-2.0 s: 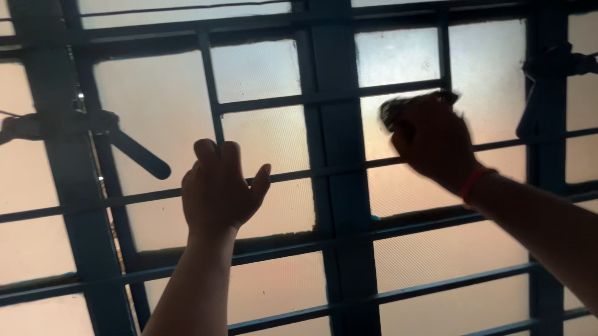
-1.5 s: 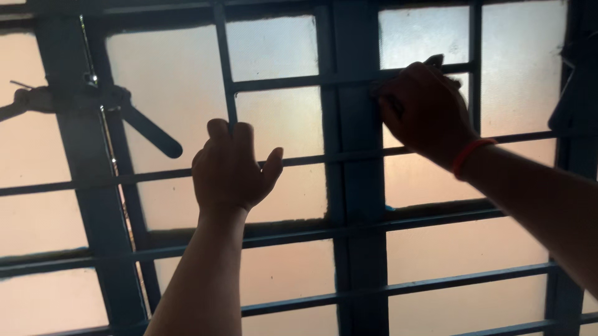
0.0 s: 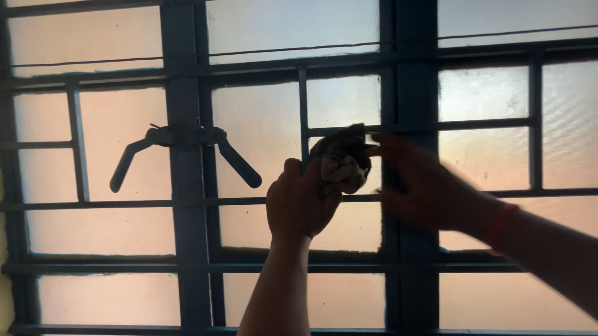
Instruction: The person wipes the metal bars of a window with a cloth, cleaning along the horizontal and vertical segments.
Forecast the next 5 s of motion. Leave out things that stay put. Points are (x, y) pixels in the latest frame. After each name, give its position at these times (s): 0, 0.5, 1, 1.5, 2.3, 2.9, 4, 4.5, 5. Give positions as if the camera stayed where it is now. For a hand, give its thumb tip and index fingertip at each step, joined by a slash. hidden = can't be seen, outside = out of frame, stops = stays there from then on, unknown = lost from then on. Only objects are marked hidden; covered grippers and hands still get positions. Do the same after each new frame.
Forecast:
crumpled cleaning cloth: (342, 161) (339, 158) (381, 129) (343, 143) (372, 129) (363, 158) (348, 159) (361, 149) (329, 161)
left hand: (338, 185)/(316, 163) (335, 179)/(312, 160) (428, 163)/(431, 151) (353, 158)/(351, 158) (405, 145)/(407, 139) (370, 167)/(367, 162) (359, 164)/(360, 168) (415, 158)/(418, 156) (375, 166)/(376, 167)
right hand: (380, 194)/(376, 150) (466, 180)/(483, 190) (466, 179)/(481, 191) (465, 183)/(481, 194) (465, 181)/(477, 195) (466, 178)/(483, 202) (466, 179)/(477, 194) (464, 179)/(478, 196) (463, 177)/(482, 204)

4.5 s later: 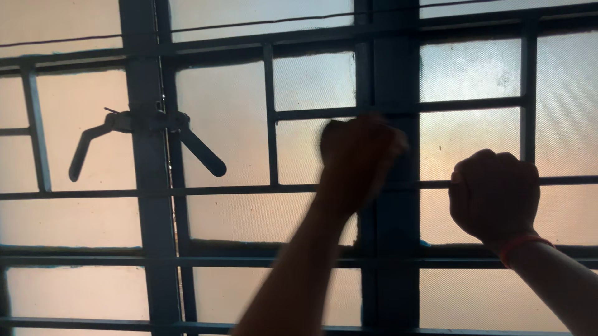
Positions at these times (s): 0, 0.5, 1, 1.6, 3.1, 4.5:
crumpled cleaning cloth: (336, 133) (299, 146) (294, 132) (314, 154) (320, 131) (333, 125)
left hand: (395, 143)/(398, 140) (350, 151)/(350, 152) (356, 125)/(356, 122) (384, 151)/(381, 154) (327, 143)/(344, 129) (341, 134)/(355, 130)

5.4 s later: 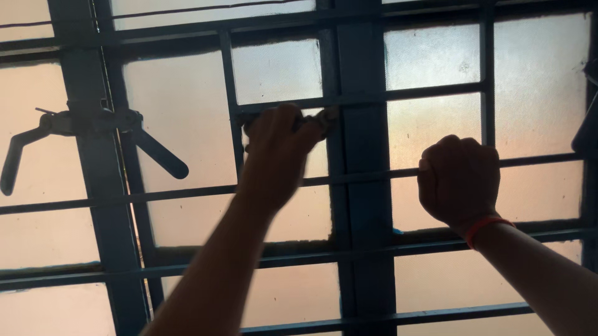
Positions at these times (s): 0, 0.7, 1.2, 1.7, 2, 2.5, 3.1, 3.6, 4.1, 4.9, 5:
crumpled cleaning cloth: (304, 121) (332, 128) (287, 139) (321, 111) (302, 130) (337, 196) (201, 213) (311, 193) (221, 202) (187, 214) (220, 209)
left hand: (310, 134)/(316, 133) (355, 147)/(356, 140) (326, 154)/(320, 151) (345, 126)/(342, 123) (305, 145)/(300, 140) (349, 222)/(351, 216) (204, 228)/(182, 214) (325, 212)/(322, 203) (233, 216)/(223, 214) (191, 227)/(181, 223) (231, 225)/(226, 223)
right hand: (419, 155)/(436, 172) (420, 151)/(439, 178) (420, 153)/(437, 176) (420, 155)/(437, 173) (420, 154)/(440, 178) (424, 155)/(442, 178) (426, 159)/(445, 181) (421, 156)/(440, 176) (427, 160)/(445, 184) stops

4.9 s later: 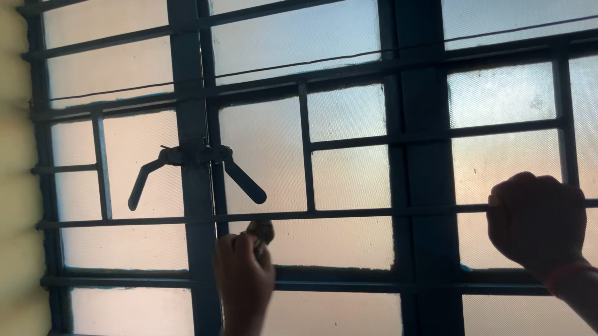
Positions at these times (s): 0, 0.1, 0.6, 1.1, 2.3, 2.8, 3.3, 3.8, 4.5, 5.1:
crumpled cleaning cloth: (259, 234) (287, 231) (329, 234) (337, 228) (380, 233) (265, 227) (351, 233) (328, 228) (248, 232) (375, 234)
left hand: (262, 246)/(254, 242) (296, 247)/(292, 245) (334, 249)/(331, 251) (351, 235)/(346, 240) (399, 248)/(394, 248) (281, 233)/(277, 236) (354, 241)/(352, 251) (343, 235)/(338, 236) (255, 237)/(248, 239) (382, 254)/(377, 250)

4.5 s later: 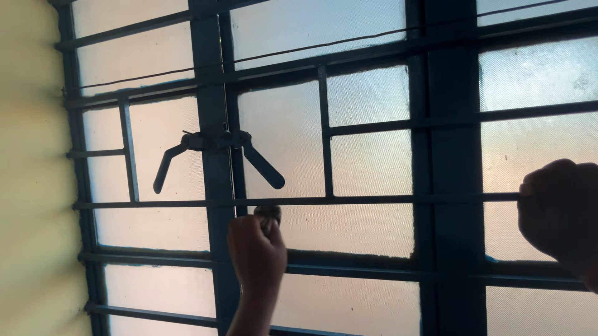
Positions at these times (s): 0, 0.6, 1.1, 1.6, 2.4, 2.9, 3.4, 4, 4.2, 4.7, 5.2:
crumpled cleaning cloth: (266, 217) (395, 221) (283, 219) (307, 215) (272, 214) (380, 223) (348, 215) (284, 220) (280, 217) (410, 218) (270, 219)
left hand: (273, 221)/(266, 222) (401, 241)/(396, 237) (289, 226)/(279, 229) (321, 227)/(313, 227) (286, 225)/(277, 223) (383, 237)/(379, 236) (358, 226)/(352, 224) (290, 230)/(284, 231) (291, 226)/(283, 226) (423, 241)/(420, 239) (281, 225)/(269, 225)
right hand: (517, 184)/(539, 212) (525, 182)/(551, 209) (503, 191)/(524, 190) (465, 185)/(483, 196) (461, 186)/(479, 198) (460, 187)/(483, 199) (461, 185)/(488, 204) (460, 188)/(484, 203) (459, 186)/(484, 201) (460, 186)/(489, 207) (463, 184)/(485, 201)

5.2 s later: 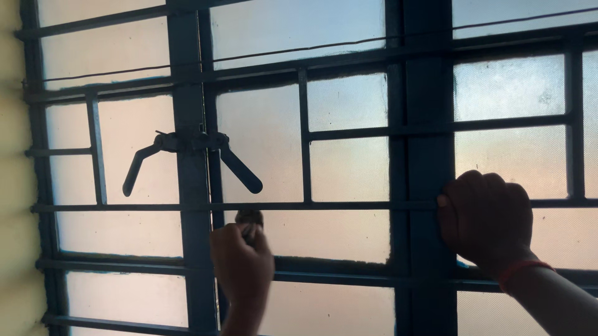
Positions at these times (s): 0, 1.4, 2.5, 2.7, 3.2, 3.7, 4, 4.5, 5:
crumpled cleaning cloth: (249, 223) (393, 221) (341, 227) (244, 225) (386, 223) (246, 223) (348, 222) (301, 223) (390, 225)
left hand: (259, 230)/(247, 230) (414, 244)/(408, 244) (339, 241)/(337, 244) (254, 231)/(247, 234) (408, 244)/(400, 246) (256, 229)/(245, 228) (362, 233)/(354, 234) (300, 236)/(291, 235) (390, 237)/(389, 249)

